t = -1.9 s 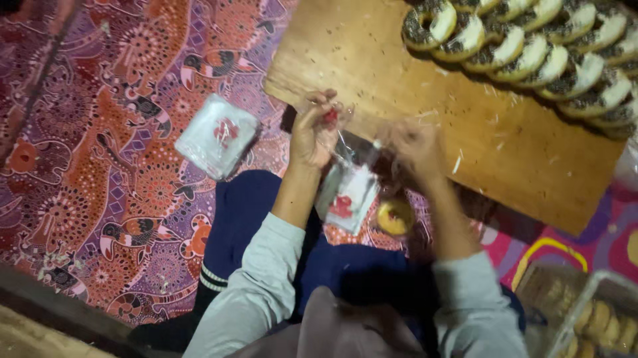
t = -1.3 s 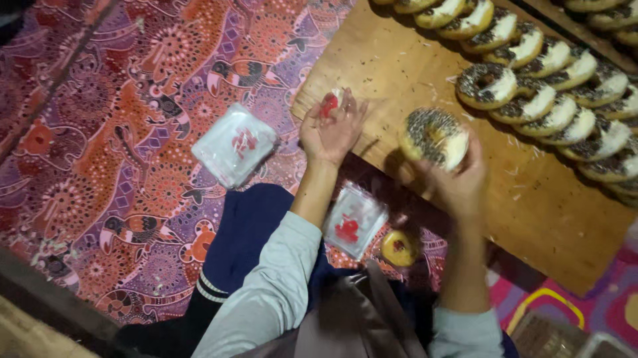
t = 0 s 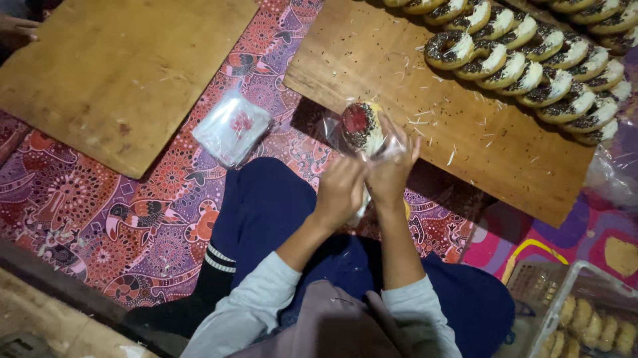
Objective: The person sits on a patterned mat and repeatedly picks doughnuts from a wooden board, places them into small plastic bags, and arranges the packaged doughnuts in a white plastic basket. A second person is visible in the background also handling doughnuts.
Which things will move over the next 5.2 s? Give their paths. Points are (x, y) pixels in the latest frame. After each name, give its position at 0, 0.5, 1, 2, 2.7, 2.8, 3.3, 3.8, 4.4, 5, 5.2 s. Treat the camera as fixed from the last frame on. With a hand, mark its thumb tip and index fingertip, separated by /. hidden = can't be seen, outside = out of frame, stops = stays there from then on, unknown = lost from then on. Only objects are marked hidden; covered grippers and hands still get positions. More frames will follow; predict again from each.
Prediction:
chocolate and white topped doughnut: (363, 127) (280, 210) (266, 222) (272, 219) (273, 211) (273, 212) (272, 204) (264, 223) (266, 194) (339, 200) (392, 198)
clear plastic bag with red logo: (359, 129) (282, 204) (266, 219) (274, 212) (274, 205) (272, 209) (273, 198) (267, 218) (267, 195) (339, 200) (392, 198)
left hand: (368, 172)/(366, 164) (269, 191)/(274, 185) (259, 193)/(265, 188) (254, 197)/(263, 191) (254, 202)/(259, 192) (260, 202)/(263, 192) (260, 202)/(264, 191) (243, 198)/(254, 191) (236, 208)/(243, 218) (317, 206)/(311, 211) (371, 187)/(362, 181)
right hand: (354, 151)/(379, 116) (299, 197)/(299, 186) (265, 201)/(254, 185) (358, 183)/(358, 167) (323, 189)/(328, 174) (289, 210)/(288, 193) (313, 228)/(324, 193) (291, 217)/(285, 202) (307, 196)/(306, 207) (367, 195)/(363, 193) (404, 194)/(398, 195)

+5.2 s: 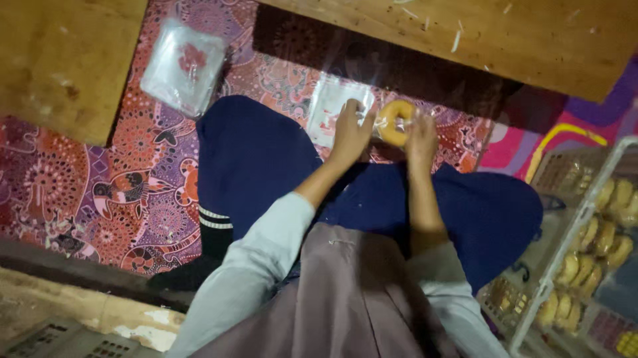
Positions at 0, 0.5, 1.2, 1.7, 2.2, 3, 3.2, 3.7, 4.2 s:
chocolate and white topped doughnut: (397, 121) (393, 118) outside outside outside outside outside outside outside
clear plastic bag with red logo: (397, 121) (395, 118) outside outside outside outside outside outside outside
bagged doughnut: (387, 127) (395, 126) outside outside outside outside outside outside outside
left hand: (370, 113)/(359, 108) (383, 113)/(384, 104) (372, 75)/(360, 78) (335, 114)/(328, 100) (420, 124)/(416, 116) (567, 207)/(568, 204) (557, 230)/(558, 227) (550, 236)/(553, 233) (550, 235)/(552, 232)
right hand: (413, 114)/(407, 118) (437, 123)/(435, 121) outside (629, 251)/outside (530, 252)/(538, 224) (575, 230)/(613, 219) (596, 230)/(623, 217) (612, 248)/outside (610, 243)/outside

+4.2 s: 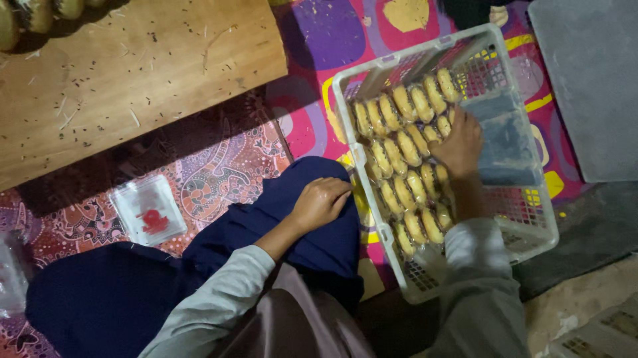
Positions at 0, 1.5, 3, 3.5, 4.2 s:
bagged doughnut: (455, 117) (462, 132) stops
left hand: (348, 195)/(350, 190) (347, 196)/(347, 192) (330, 208)/(333, 201) (278, 240)/(281, 214) (274, 235)/(279, 212)
right hand: (429, 146)/(457, 106) (404, 158)/(402, 139) (424, 142)/(423, 134) (383, 176)/(384, 178) (393, 173)/(403, 154)

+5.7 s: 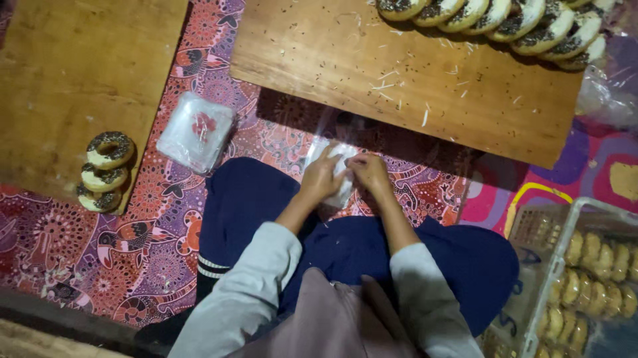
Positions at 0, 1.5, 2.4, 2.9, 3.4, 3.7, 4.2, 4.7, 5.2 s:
chocolate and white topped doughnut: (401, 5) (401, 5) (344, 89) (287, 161) (230, 222) (236, 213) (243, 204) (236, 199) (366, 180)
clear plastic bag with red logo: (334, 169) (330, 71) (338, 84) (280, 160) (222, 215) (228, 211) (238, 200) (234, 199) (366, 180)
left hand: (342, 173)/(341, 152) (305, 65)/(306, 63) (349, 121)/(326, 95) (317, 195)/(315, 174) (232, 192)/(235, 183) (240, 194)/(242, 186) (221, 185)/(214, 170) (221, 198)/(226, 209) (334, 167)/(330, 153)
right hand: (348, 161)/(351, 157) (400, 43)/outside (341, 114)/(373, 79) (312, 176)/(306, 144) (240, 201)/(240, 196) (245, 184)/(227, 169) (272, 207)/(269, 188) (276, 182)/(282, 192) (381, 171)/(382, 163)

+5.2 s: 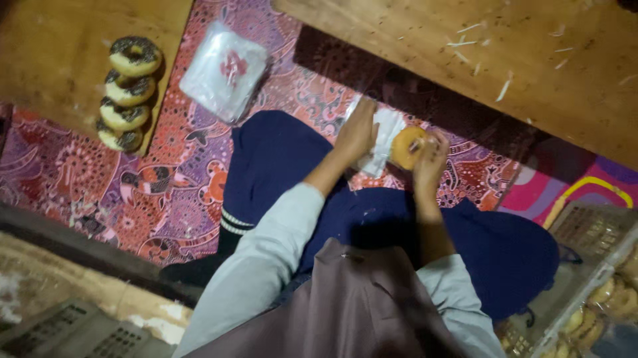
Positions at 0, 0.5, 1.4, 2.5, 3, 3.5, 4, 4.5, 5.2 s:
chocolate and white topped doughnut: (409, 147) (416, 162) stops
clear plastic bag with red logo: (409, 147) (416, 162) stops
chocolate and white topped doughnut: outside outside outside (433, 82) (451, 64) (353, 168) (296, 199) (301, 186) (291, 169)
clear plastic bag with red logo: (373, 137) (383, 126) (418, 45) (433, 41) (460, 56) (353, 166) (292, 197) (300, 179) (294, 164)
left hand: (374, 129)/(372, 112) (386, 129)/(383, 107) (401, 29)/outside (391, 50)/(426, 24) (438, 134)/(437, 101) (329, 168)/(333, 159) (284, 169)/(284, 159) (284, 168)/(284, 158) (261, 168)/(249, 143)
right hand: (424, 138)/(426, 129) (395, 127)/(391, 121) (508, 32)/(509, 33) (419, 107)/(480, 64) (434, 92)/(492, 51) (354, 171)/(359, 153) (285, 175)/(271, 157) (319, 169)/(318, 146) (311, 180)/(309, 162)

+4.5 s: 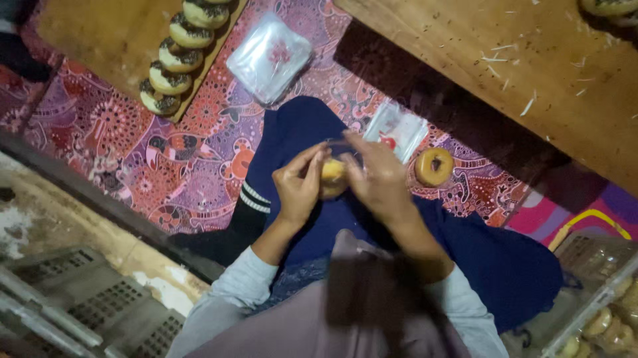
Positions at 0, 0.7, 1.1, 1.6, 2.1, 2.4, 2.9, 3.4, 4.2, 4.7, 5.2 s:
chocolate and white topped doughnut: (434, 166) (434, 166) (434, 166) (434, 166) (434, 166) (434, 166) (434, 166) (435, 183) (586, 306) outside outside
clear plastic bag with red logo: (434, 166) (434, 166) (434, 166) (434, 166) (434, 166) (434, 166) (434, 166) (435, 183) (586, 306) outside outside
chocolate and white topped doughnut: (333, 177) (321, 165) (319, 203) (318, 208) (327, 192) (332, 181) (372, 169) (439, 171) (590, 299) outside outside
clear plastic bag with red logo: (335, 169) (325, 160) (322, 201) (321, 203) (328, 186) (331, 181) (373, 169) (440, 171) (590, 299) outside outside
left hand: (320, 159)/(321, 149) (302, 153)/(291, 131) (317, 167)/(325, 171) (322, 176)/(323, 181) (308, 160)/(311, 165) (303, 176)/(301, 186) (350, 182)/(348, 184) (434, 167)/(422, 170) (514, 235)/(519, 211) (385, 117)/(385, 106) (438, 144)/(443, 141)
right hand: (352, 164)/(357, 142) (337, 177)/(337, 161) (358, 160)/(342, 164) (385, 143)/(380, 135) (354, 181)/(351, 185) (357, 177)/(360, 189) (400, 181)/(402, 172) (450, 165)/(451, 168) (547, 304)/(554, 289) outside (599, 275)/(623, 269)

